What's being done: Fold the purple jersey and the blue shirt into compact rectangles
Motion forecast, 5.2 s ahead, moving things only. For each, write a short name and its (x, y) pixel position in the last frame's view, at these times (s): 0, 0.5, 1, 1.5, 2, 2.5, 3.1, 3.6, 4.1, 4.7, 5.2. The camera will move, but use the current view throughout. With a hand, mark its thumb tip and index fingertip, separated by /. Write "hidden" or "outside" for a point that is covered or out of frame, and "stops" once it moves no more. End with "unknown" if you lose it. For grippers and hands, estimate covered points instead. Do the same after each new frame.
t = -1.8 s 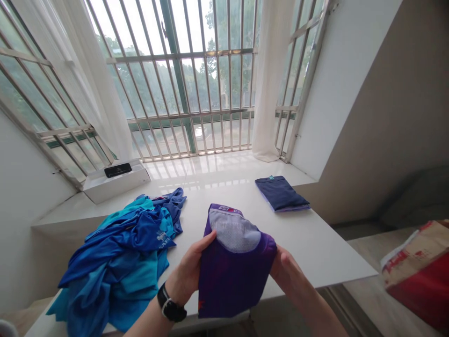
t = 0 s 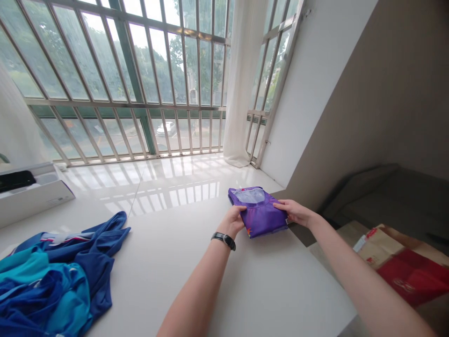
purple jersey: (260, 210) (260, 211) (260, 211) (251, 204) (260, 218) (261, 212) stops
blue printed shirt: (29, 304) (29, 304) (29, 304) (29, 304) (29, 304) outside (72, 318) (171, 285) (172, 298) (185, 305) (185, 300)
left hand: (249, 209)/(249, 200) (255, 217)/(249, 200) (253, 209)/(237, 189) (280, 229)/(271, 214) (247, 221)/(239, 195) outside (135, 295)/(136, 263) (156, 295)/(157, 246) (115, 290)/(122, 272) (117, 282)/(131, 272) (119, 259)/(122, 263)
right hand: (270, 204)/(269, 206) (268, 206)/(272, 208) (273, 201)/(275, 197) (251, 193)/(254, 190) (235, 197)/(253, 190) (215, 195)/(217, 185) (124, 324)/(131, 272) (230, 208)/(219, 209) (193, 235)/(192, 224) (188, 252)/(191, 241) (197, 232)/(200, 231)

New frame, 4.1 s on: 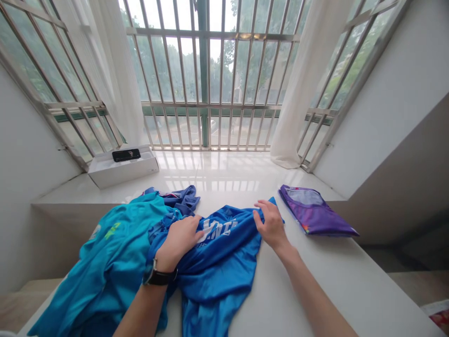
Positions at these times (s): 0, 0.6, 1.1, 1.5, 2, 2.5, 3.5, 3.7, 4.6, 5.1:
blue printed shirt: (217, 262) (226, 273) (228, 268) (226, 268) (226, 271) (228, 270) (235, 271) (236, 270) (234, 266) (232, 274)
left hand: (201, 231)/(202, 222) (203, 227)/(208, 224) (208, 211)/(207, 215) (174, 198)/(177, 198) (186, 206)/(185, 207) (207, 225)/(206, 221) (224, 232)/(226, 227) (223, 225)/(224, 227) (196, 199)/(196, 202) (235, 229)/(235, 222)
right hand: (255, 211)/(253, 204) (246, 225)/(247, 218) (260, 209)/(260, 210) (246, 233)/(247, 219) (249, 221)/(251, 219) (251, 224)/(251, 226) (280, 202)/(278, 201) (282, 202)/(280, 201) (261, 211)/(261, 210) (242, 226)/(238, 222)

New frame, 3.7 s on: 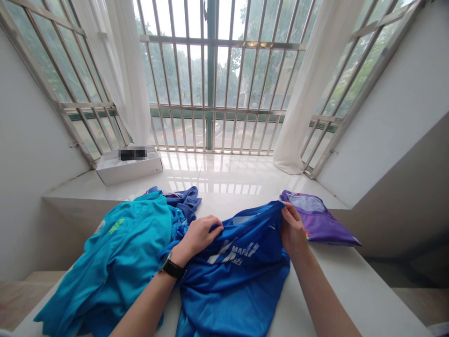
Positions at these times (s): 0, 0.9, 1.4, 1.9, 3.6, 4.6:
blue printed shirt: (234, 271) (232, 267) (230, 275) (230, 274) hidden (244, 278)
left hand: (223, 226)/(223, 228) (198, 199)/(198, 202) (235, 231)/(235, 224) (221, 232)/(232, 221) unknown
right hand: (282, 207)/(280, 205) (261, 215)/(261, 214) (241, 228)/(238, 224) (243, 229)/(238, 214) unknown

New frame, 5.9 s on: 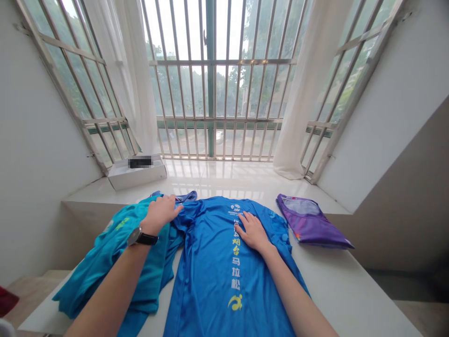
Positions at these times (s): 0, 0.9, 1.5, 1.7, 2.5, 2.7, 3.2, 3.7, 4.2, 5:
blue printed shirt: (232, 262) (231, 267) (229, 267) (223, 269) (222, 265) (224, 267) (228, 255) stops
left hand: (181, 207)/(174, 200) (180, 264)/(177, 264) (166, 263)/(168, 269) (152, 262)/(156, 262) (176, 246)/(180, 239) (234, 217)/(238, 215) (251, 225)/(248, 214) unknown
right hand: (236, 226)/(239, 215) (234, 227)/(238, 216) (233, 230)/(237, 218) (232, 230)/(234, 219) (240, 240)/(236, 227) (238, 239)/(236, 226) (265, 223)/(270, 215) (267, 225)/(280, 236) (268, 221)/(270, 222) (264, 227)/(261, 226)

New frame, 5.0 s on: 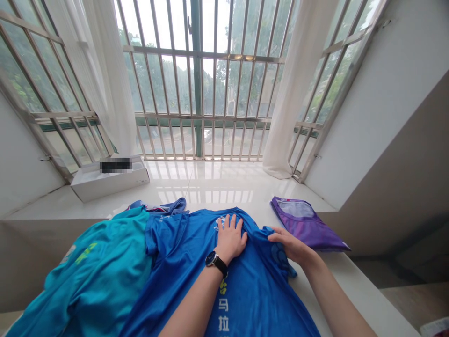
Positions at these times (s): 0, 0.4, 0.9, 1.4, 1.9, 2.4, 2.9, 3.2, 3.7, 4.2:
left hand: (247, 232)/(242, 220) (248, 232)/(242, 219) (248, 232)/(242, 219) (254, 228)/(251, 220) (260, 228)/(256, 215) (256, 212)/(262, 224) (246, 238)/(249, 223) (239, 231)/(247, 223) (236, 231)/(242, 225) (236, 231)/(235, 232)
right hand: (265, 239)/(261, 237) (270, 242)/(266, 238) (280, 232)/(277, 232) (282, 239)/(283, 234) (293, 222)/(293, 216) (268, 225)/(263, 215) (260, 226)/(259, 226) (262, 220)/(261, 217) (253, 217)/(253, 214) (256, 218)/(257, 220)

